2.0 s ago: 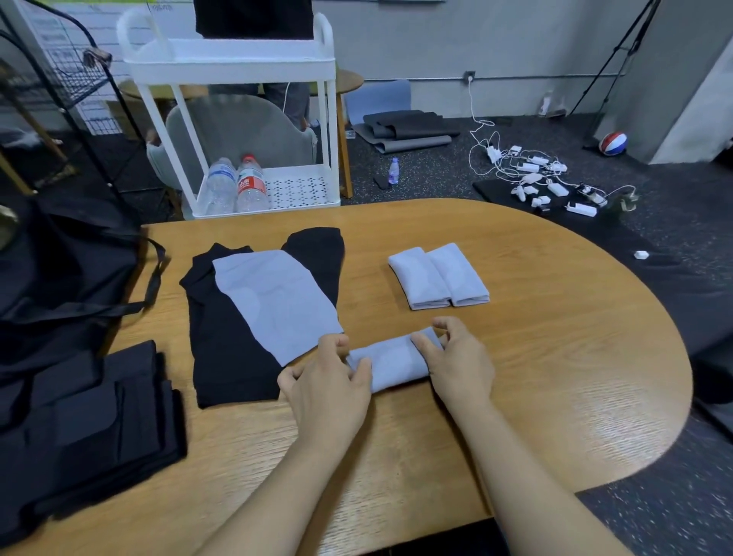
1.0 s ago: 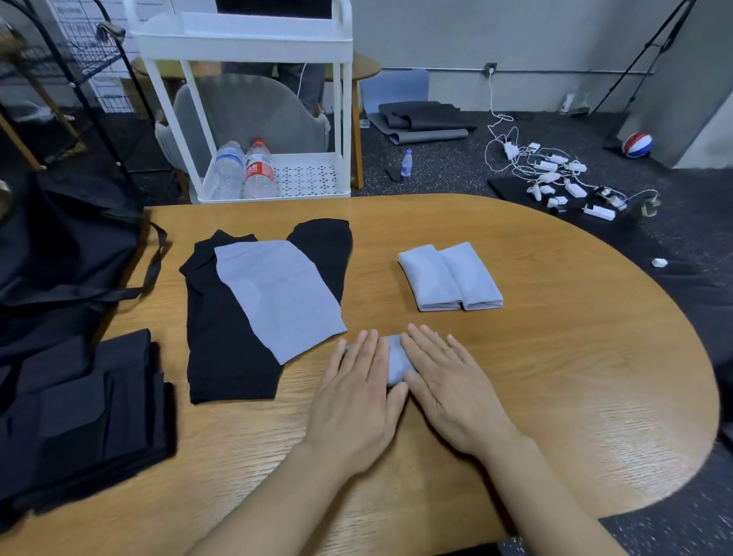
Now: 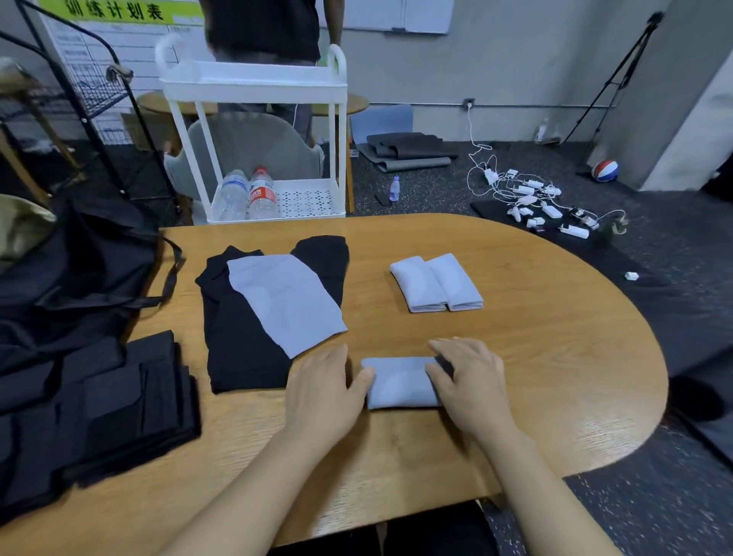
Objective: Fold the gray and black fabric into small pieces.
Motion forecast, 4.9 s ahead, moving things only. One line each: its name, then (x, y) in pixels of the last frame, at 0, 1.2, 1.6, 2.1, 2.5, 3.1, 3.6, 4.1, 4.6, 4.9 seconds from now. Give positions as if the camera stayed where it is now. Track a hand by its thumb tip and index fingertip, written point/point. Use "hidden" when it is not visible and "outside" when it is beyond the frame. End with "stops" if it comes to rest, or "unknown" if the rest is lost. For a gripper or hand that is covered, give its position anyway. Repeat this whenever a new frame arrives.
gray fabric sleeve: (402, 382) (439, 319) (457, 269) (452, 278) (460, 277) (464, 275) (458, 271) stops
gray fabric sleeve: (287, 300) (287, 300) (287, 300) (287, 300) (287, 300) (287, 300) (287, 300) (291, 297) (311, 305) (353, 325)
left hand: (367, 362)/(344, 378) (416, 272)/(408, 281) (436, 239)/(451, 239) (439, 251)/(444, 253) (454, 267)/(461, 259) (458, 263)/(465, 256) (397, 255)/(402, 239) (274, 318)/(287, 289) (253, 325)/(266, 290) (284, 345)/(298, 310)
right hand: (431, 362)/(429, 342) (467, 322)/(468, 321) (483, 269)/(486, 273) (475, 284)/(474, 288) (484, 280)/(481, 282) (470, 288)/(468, 270) (472, 290)/(469, 262) (341, 352)/(328, 320) (359, 339)/(362, 343) (399, 366)/(402, 374)

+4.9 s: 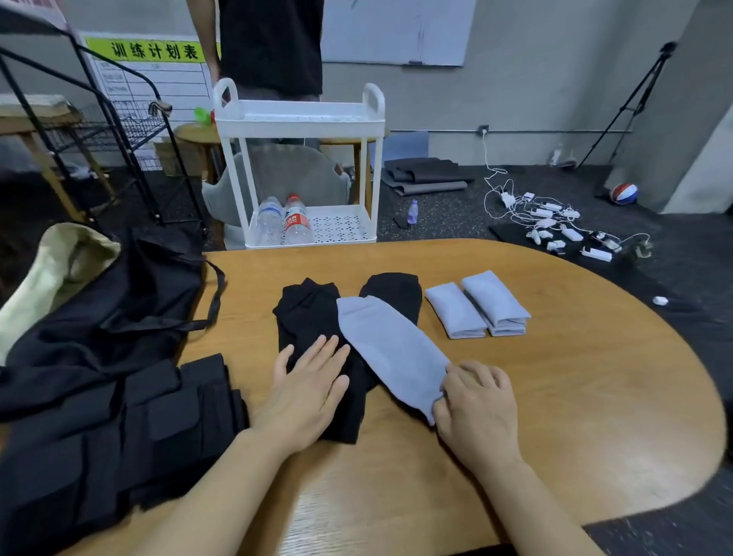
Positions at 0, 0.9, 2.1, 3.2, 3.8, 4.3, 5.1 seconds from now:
gray fabric sleeve: (395, 351) (418, 411) (415, 441) (413, 409) (420, 416) (424, 411) (426, 391)
left hand: (341, 372)/(345, 336) (391, 366)/(390, 333) (420, 401)/(397, 343) (410, 436)/(389, 424) (386, 445)/(375, 398) (400, 476)/(390, 475) (400, 396)/(389, 426)
right hand: (447, 394)/(450, 402) (427, 412)/(440, 401) (408, 382)/(407, 347) (423, 432)/(433, 409) (471, 445)/(462, 387) (446, 525)/(433, 463) (459, 408)/(463, 413)

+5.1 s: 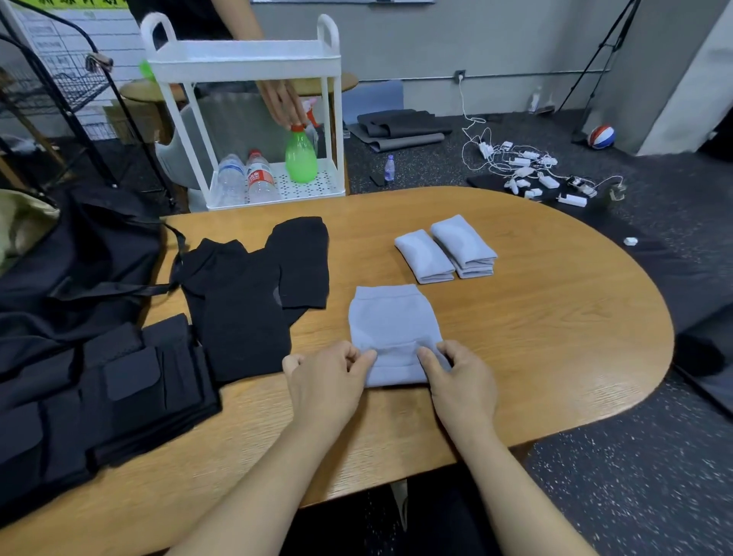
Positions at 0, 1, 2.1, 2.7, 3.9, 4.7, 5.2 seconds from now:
gray fabric sleeve: (395, 335) (393, 327) (413, 342) (407, 330) (396, 343) (392, 350) (394, 337)
left hand: (366, 338)/(356, 367) (404, 394)/(394, 342) (377, 344)/(366, 308) (412, 343)/(401, 357) (392, 367)/(385, 379) (375, 400)/(373, 395) (384, 359)/(372, 362)
right hand: (424, 345)/(429, 350) (401, 398)/(399, 356) (396, 398)/(398, 380) (428, 327)/(425, 326) (446, 351)/(447, 361) (415, 421)/(408, 382) (418, 345)/(425, 362)

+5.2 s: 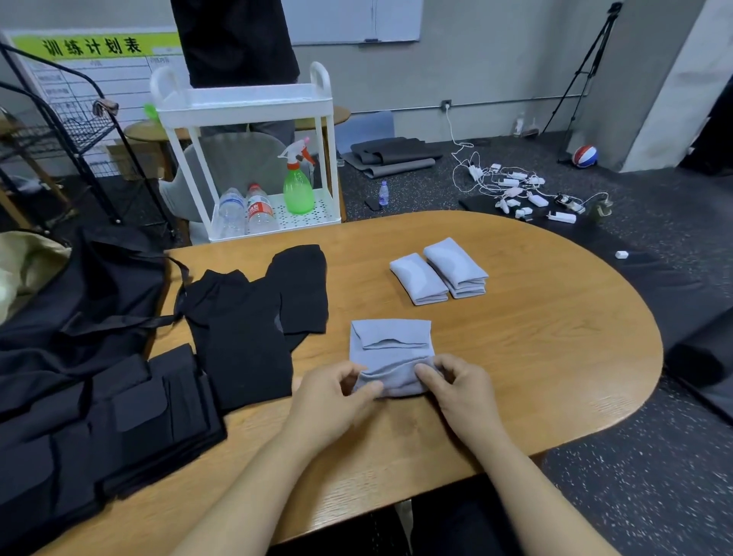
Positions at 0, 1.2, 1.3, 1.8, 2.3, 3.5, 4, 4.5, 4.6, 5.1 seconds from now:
gray fabric sleeve: (392, 358) (391, 353) (391, 346) (393, 354) (391, 350) (393, 337) (391, 339) (392, 330) (388, 338) (389, 341)
left hand: (383, 379)/(371, 383) (371, 377)/(378, 361) (394, 390)/(392, 351) (373, 397)/(360, 369) (378, 381)/(373, 389) (365, 318)/(357, 320) (351, 323)/(352, 330) (387, 345)/(385, 311) (386, 352)/(378, 320) (374, 350)/(365, 323)
right hand: (416, 365)/(423, 381) (426, 364)/(427, 350) (395, 385)/(399, 350) (423, 394)/(439, 368) (416, 395)/(401, 360) (423, 320)/(435, 308) (428, 321)/(433, 330) (393, 355)/(387, 329) (392, 359)/(394, 339) (408, 350)/(409, 318)

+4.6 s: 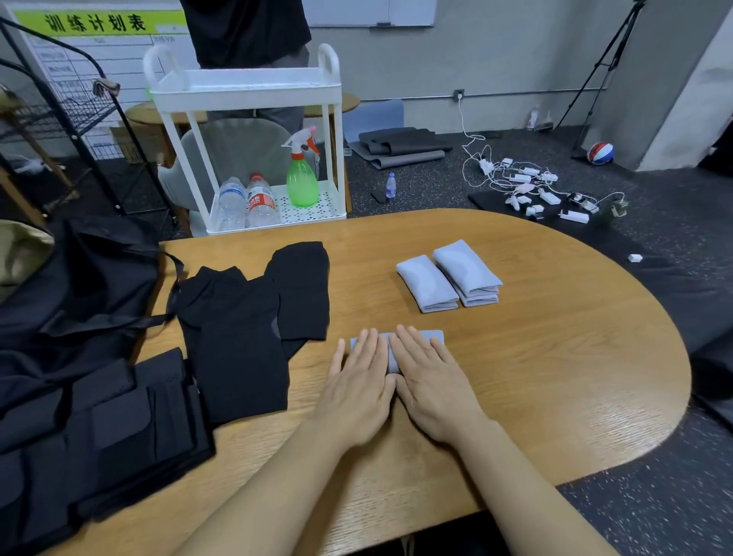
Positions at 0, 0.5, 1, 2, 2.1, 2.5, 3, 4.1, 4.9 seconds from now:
gray fabric sleeve: (393, 350) (394, 354) (408, 367) (425, 301) (429, 288) (431, 271) (435, 275) (429, 272) (429, 272)
left hand: (390, 366)/(383, 329) (377, 364)/(368, 332) (362, 352)/(354, 365) (392, 259)/(396, 258) (395, 251)/(405, 252) (418, 241)/(432, 244) (423, 242)/(430, 241) (411, 308)/(402, 274) (278, 353)/(268, 324)
right hand: (396, 373)/(398, 349) (415, 370)/(416, 328) (448, 350)/(449, 350) (462, 305)/(454, 305) (463, 295)/(454, 299) (455, 284)/(452, 292) (464, 273)/(461, 284) (444, 299)/(445, 289) (335, 345)/(328, 346)

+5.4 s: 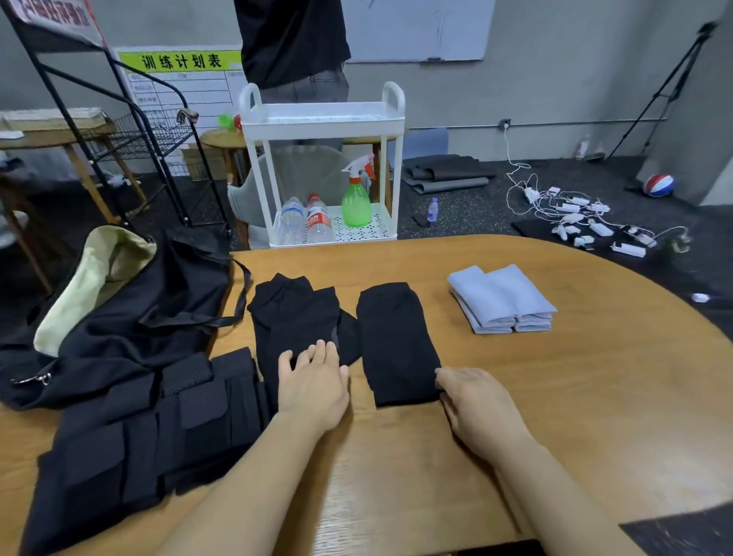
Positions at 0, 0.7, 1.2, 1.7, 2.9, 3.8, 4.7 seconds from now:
black fabric sleeve: (397, 343) (429, 380) (430, 397) (442, 419) (443, 415) (437, 396) (437, 390)
left hand: (340, 361)/(328, 338) (429, 390)/(416, 351) (422, 442)/(400, 382) (425, 388)/(414, 351) (420, 406)/(411, 369) (433, 402)/(417, 433) (402, 392)/(391, 382)
right hand: (452, 393)/(448, 399) (472, 406)/(462, 391) (459, 449)/(458, 384) (462, 396)/(467, 354) (474, 381)/(473, 352) (466, 425)/(464, 426) (493, 397)/(495, 405)

